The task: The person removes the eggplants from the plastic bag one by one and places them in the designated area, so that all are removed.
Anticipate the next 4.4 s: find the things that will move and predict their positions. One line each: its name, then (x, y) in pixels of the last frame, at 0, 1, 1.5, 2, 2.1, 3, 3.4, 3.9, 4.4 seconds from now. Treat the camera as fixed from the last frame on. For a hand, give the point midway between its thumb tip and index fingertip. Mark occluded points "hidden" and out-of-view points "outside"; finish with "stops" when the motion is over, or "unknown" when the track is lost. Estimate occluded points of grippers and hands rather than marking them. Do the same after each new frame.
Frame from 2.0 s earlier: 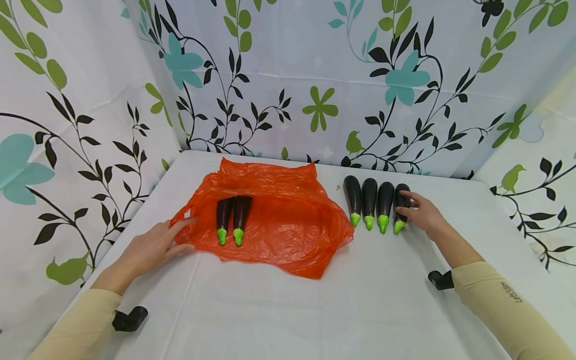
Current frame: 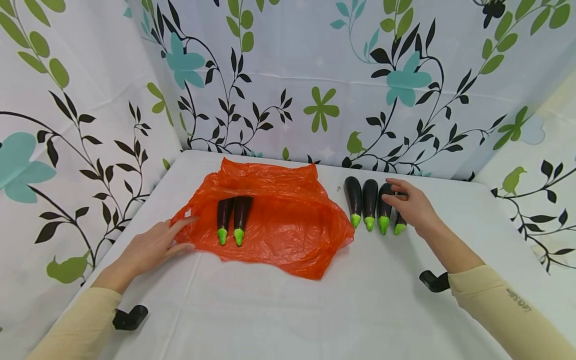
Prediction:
right hand: (379, 187) (274, 215) (255, 217) (238, 215) (237, 215) (229, 220) stops

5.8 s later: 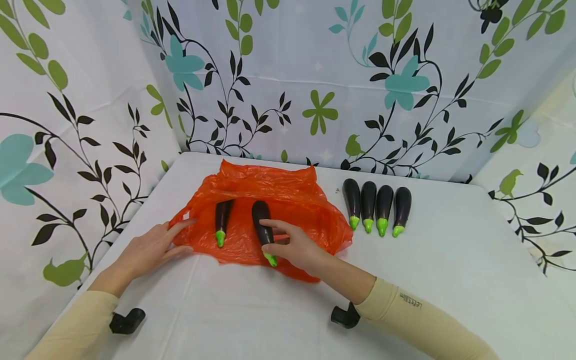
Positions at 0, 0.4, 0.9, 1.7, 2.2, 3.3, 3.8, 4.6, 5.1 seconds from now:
dark purple eggplant with green stem: (264, 230) (282, 228) (319, 214) (364, 230) (367, 253) stops
right hand: (256, 234) (279, 233) (315, 220) (356, 234) (358, 255) (354, 258) (360, 244) (340, 224) (290, 224)

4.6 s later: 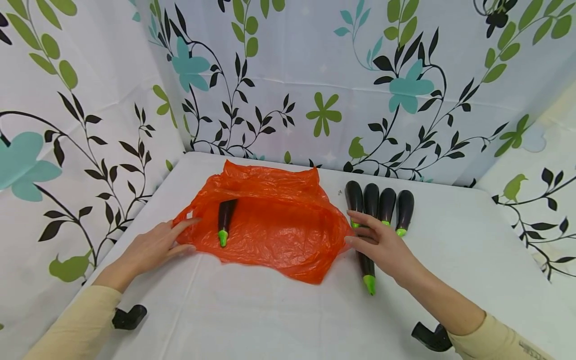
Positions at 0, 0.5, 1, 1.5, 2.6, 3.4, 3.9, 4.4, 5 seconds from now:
dark purple eggplant with green stem: (225, 218) (225, 218) (225, 218) (225, 218) (225, 219) (225, 219) (233, 218) (245, 227) (276, 240)
right hand: (342, 226) (292, 225) (245, 221) (222, 216) (211, 224) (212, 225) (222, 221) (236, 230) (270, 245)

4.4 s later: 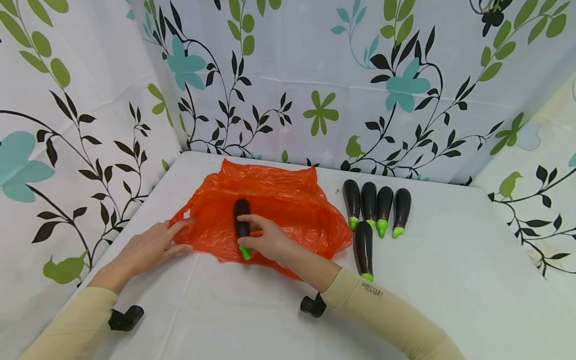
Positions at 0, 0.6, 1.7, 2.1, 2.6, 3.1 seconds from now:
dark purple eggplant with green stem: (242, 227) (273, 239) (387, 228) (397, 247) (395, 256) (393, 258)
right hand: (233, 229) (268, 244) (379, 230) (387, 248) (384, 258) (382, 260)

